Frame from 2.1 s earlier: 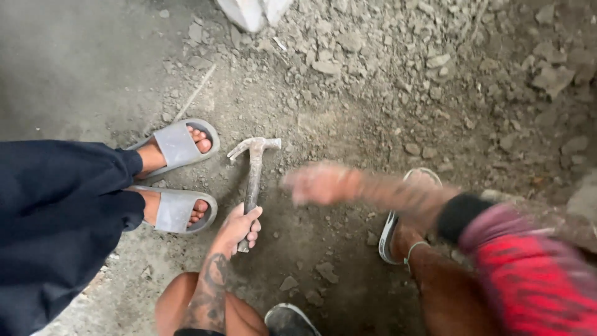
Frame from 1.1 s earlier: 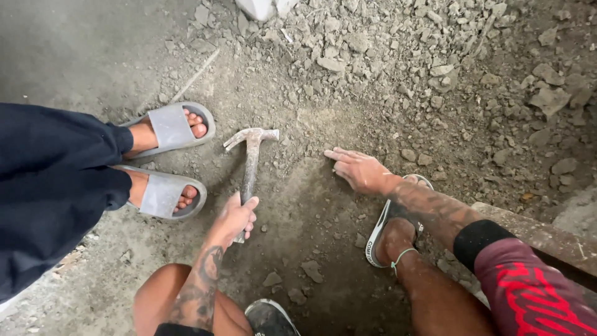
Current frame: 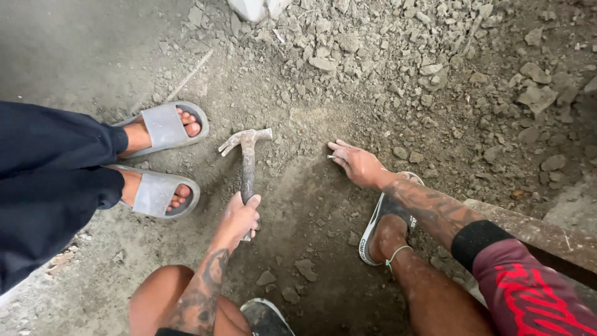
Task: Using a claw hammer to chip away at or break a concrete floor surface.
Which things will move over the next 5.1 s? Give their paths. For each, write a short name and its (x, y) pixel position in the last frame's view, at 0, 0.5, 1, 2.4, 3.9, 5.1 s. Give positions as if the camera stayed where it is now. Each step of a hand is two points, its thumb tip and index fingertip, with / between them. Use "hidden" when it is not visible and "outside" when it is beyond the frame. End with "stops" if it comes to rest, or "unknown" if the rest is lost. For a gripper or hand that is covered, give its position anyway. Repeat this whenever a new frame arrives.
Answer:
claw hammer: (248, 168) (251, 166) (259, 167) (258, 96) (268, 141) (257, 196)
metal nail: (332, 157) (328, 156) (325, 147) (291, 137) (295, 150) (240, 286)
left hand: (255, 196)/(253, 202) (261, 197)/(258, 204) (274, 196)/(271, 202) (247, 155)/(236, 137) (238, 179)/(239, 161) (258, 238)/(248, 231)
right hand: (334, 158)/(336, 160) (332, 159)/(334, 157) (332, 153)/(335, 152) (291, 140)/(290, 140) (298, 164)/(298, 159) (325, 216)/(335, 209)

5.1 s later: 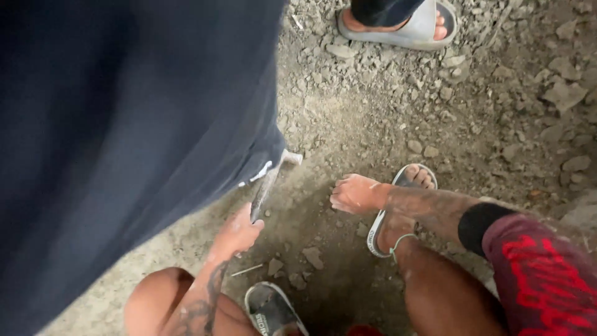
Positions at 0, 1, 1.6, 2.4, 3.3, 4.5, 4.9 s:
claw hammer: (267, 184) (228, 198) (235, 197) (274, 144) (316, 105) (317, 104) (309, 122)
metal nail: (247, 271) hidden (303, 143) (310, 146) (329, 139) (330, 142) (326, 145)
left hand: (266, 226)/(257, 218) (216, 237)/(211, 224) (224, 232)/(221, 228) (269, 183)/(258, 163) (295, 139)/(285, 133) (302, 147)/(289, 132) (287, 151)/(276, 140)
right hand: (334, 208)/(343, 201) (257, 257)/(249, 253) (329, 152)/(326, 149) (313, 134)/(314, 143) (314, 134)/(316, 142) (313, 133)/(314, 138) (310, 139)/(313, 141)

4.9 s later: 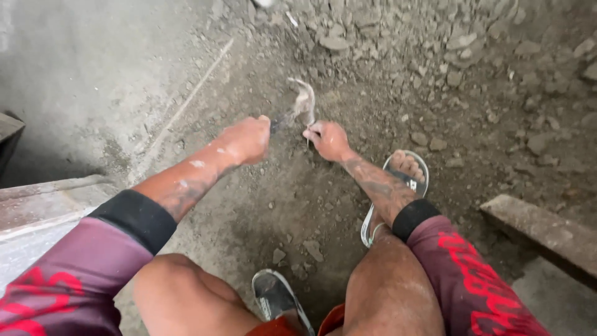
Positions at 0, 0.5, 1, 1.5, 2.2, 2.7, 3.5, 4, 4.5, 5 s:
claw hammer: (289, 116) (282, 101) (283, 123) (284, 109) (278, 116) (276, 118) (276, 137) (259, 115) (276, 149) (272, 123)
metal nail: (308, 137) (308, 140) (307, 142) (307, 143) (305, 147) (306, 150) (304, 156) (304, 157) (306, 160) (305, 162)
left hand: (267, 144)/(260, 134) (270, 141)/(258, 128) (268, 157)/(259, 142) (266, 145)/(257, 133) (264, 148)/(253, 139) (268, 160)/(256, 147) (261, 171)/(253, 154) (264, 158)/(247, 145) (260, 178)/(255, 168) (266, 162)/(254, 149)
right hand: (304, 132)/(310, 133) (303, 135)/(309, 136) (303, 134)/(308, 139) (304, 139)/(309, 141) (302, 141)/(307, 143) (302, 143)/(306, 145) (299, 152)/(306, 151) (299, 153)/(304, 150) (301, 159)/(306, 154) (300, 158)/(305, 154)

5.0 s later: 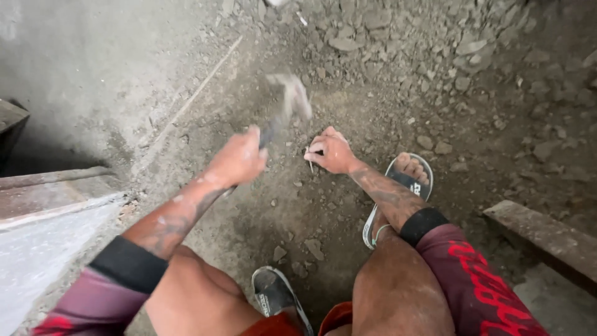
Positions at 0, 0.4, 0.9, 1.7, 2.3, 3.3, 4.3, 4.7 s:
claw hammer: (279, 121) (275, 111) (282, 149) (276, 144) (263, 160) (367, 134) (407, 125) (404, 130)
metal nail: (310, 161) (310, 161) (311, 166) (314, 171) (350, 143) (353, 145) stops
left hand: (272, 160)/(260, 147) (270, 150)/(260, 144) (267, 185)/(259, 173) (263, 179)/(254, 166) (257, 191)/(247, 170) (338, 160)/(325, 148) (372, 149)/(355, 150) (363, 159)/(348, 154)
right hand: (305, 158)/(309, 154) (304, 158)/(310, 155) (304, 157)/(309, 156) (306, 166)/(311, 163) (358, 137)/(356, 135) (357, 142)/(355, 145) (360, 140)/(358, 139) (359, 142)/(355, 140)

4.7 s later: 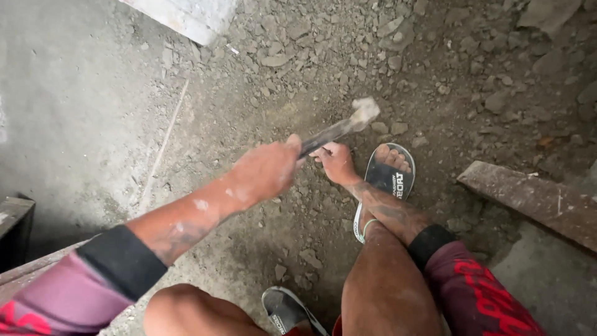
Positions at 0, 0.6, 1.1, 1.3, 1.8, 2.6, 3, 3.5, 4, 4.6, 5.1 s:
claw hammer: (333, 133) (319, 129) (317, 134) (318, 136) (317, 133) (306, 125) (297, 151) (281, 161) (261, 229) (262, 226) (305, 165)
metal nail: (313, 156) (305, 150) (308, 155) (309, 154) (305, 154) (299, 152) (302, 161) (301, 164) (331, 149) (328, 177) (330, 174)
left hand: (301, 171)/(289, 169) (292, 145)/(283, 167) (289, 172)/(283, 172) (286, 149)/(279, 164) (289, 169)/(280, 170) (283, 167)/(272, 160) (272, 171)/(261, 184) (264, 200)/(253, 198) (272, 245)/(269, 255) (277, 240)/(271, 251) (293, 202)/(288, 194)
right hand: (318, 148)/(316, 147) (311, 148)/(308, 146) (312, 149)/(311, 147) (310, 150)/(311, 150) (310, 151)/(311, 147) (305, 146)/(304, 146) (303, 149)/(313, 167) (300, 157)/(312, 171) (342, 133)/(337, 142) (331, 169)/(329, 175) (331, 168)/(332, 168)

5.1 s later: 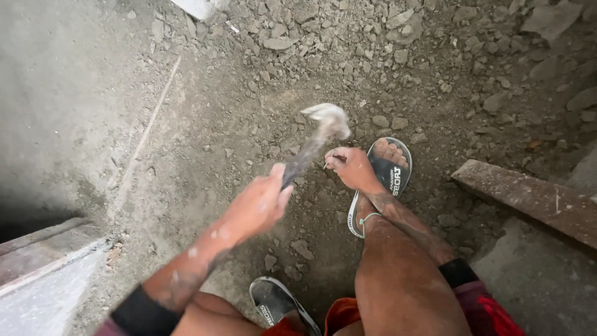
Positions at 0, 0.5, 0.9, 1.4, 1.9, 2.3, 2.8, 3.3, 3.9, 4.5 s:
claw hammer: (306, 153) (315, 149) (322, 148) (322, 148) (337, 120) (333, 111) (321, 146) (315, 149) (323, 113) (323, 138)
left hand: (293, 192)/(286, 183) (288, 185)/(285, 179) (295, 184)/(290, 176) (300, 189)/(291, 176) (317, 167)/(306, 158) (316, 157)/(301, 151) (300, 183)/(291, 178) (296, 187)/(286, 177) (314, 162)/(301, 157) (303, 176)/(291, 171)

